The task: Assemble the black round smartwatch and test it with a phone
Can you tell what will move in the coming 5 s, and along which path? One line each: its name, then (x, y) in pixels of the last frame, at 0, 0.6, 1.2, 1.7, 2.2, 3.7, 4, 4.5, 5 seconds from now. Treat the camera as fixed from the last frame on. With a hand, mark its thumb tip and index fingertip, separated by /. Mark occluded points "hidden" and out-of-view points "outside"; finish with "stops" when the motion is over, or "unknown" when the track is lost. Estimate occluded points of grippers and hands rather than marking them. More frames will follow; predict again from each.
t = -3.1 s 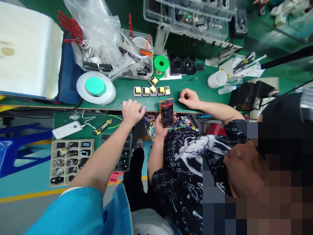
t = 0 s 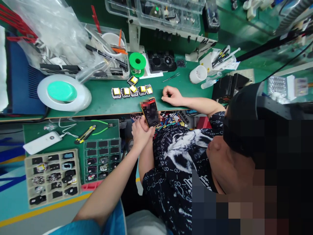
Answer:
left hand: (150, 128)/(140, 117) (151, 129)/(138, 118) (150, 127)/(139, 119) (152, 129)/(139, 119) (151, 128)/(139, 119) (121, 100)/(114, 110) (124, 102)/(119, 109) (123, 103)/(120, 110) (133, 119)/(133, 121)
right hand: (161, 99)/(166, 97) (161, 99)/(166, 97) (160, 99)/(166, 97) (161, 99)/(166, 98) (161, 99)/(166, 98) (162, 100)/(162, 102) (163, 100)/(162, 102) (150, 110)/(150, 109) (149, 113)/(149, 110)

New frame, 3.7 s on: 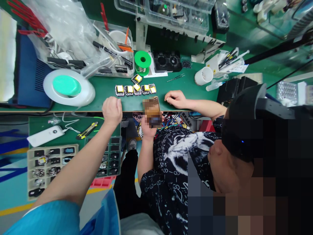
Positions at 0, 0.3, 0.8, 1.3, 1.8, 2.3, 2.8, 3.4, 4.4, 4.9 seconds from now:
left hand: (124, 97)/(117, 107) (127, 100)/(121, 107) (125, 101)/(123, 108) (134, 118)/(134, 120) (154, 143)/(155, 136) (154, 141)/(154, 132) (153, 141)/(154, 136) (155, 149)/(155, 146) stops
right hand: (165, 100)/(165, 102) (166, 100)/(165, 101) (153, 109)/(153, 109) (151, 112)/(151, 109) (165, 100)/(164, 102) (165, 99)/(164, 102) (167, 126)/(162, 126) (166, 126)/(159, 123) (164, 122)/(158, 116) (167, 123)/(161, 123)

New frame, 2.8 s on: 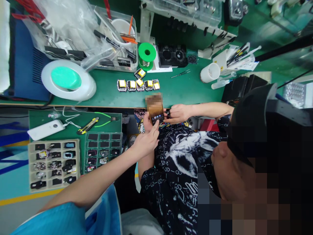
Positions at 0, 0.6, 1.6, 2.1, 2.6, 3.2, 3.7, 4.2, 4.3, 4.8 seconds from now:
left hand: (155, 139)/(156, 133) (156, 147)/(156, 144) (156, 148)/(155, 145) (156, 149)/(155, 145) (155, 149)/(155, 145) (155, 149)/(154, 146) (156, 149)/(154, 146) (155, 149)/(155, 145) (155, 148)/(155, 145) (155, 148)/(158, 139)
right hand: (170, 124)/(164, 124) (168, 124)/(161, 121) (166, 119)/(161, 114) (169, 121)/(163, 120) (170, 113)/(165, 114) (168, 122)/(162, 122) (169, 122)/(163, 122) (170, 115)/(163, 114) (169, 112)/(163, 109) (166, 123)/(159, 114)

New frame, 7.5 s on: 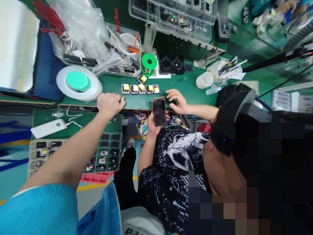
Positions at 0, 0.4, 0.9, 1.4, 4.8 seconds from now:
right hand: (170, 106)/(168, 102) (168, 113)/(165, 111) (167, 115)/(162, 112) (173, 99)/(170, 103) (168, 120)/(166, 117)

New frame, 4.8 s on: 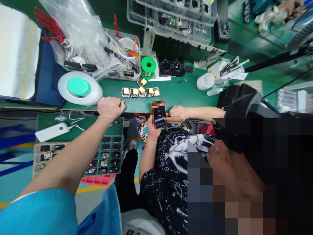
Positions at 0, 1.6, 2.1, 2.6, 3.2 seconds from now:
left hand: (123, 101)/(120, 107) (152, 121)/(154, 113) (152, 117)/(153, 109) (159, 117)/(159, 108) (160, 122)/(160, 114)

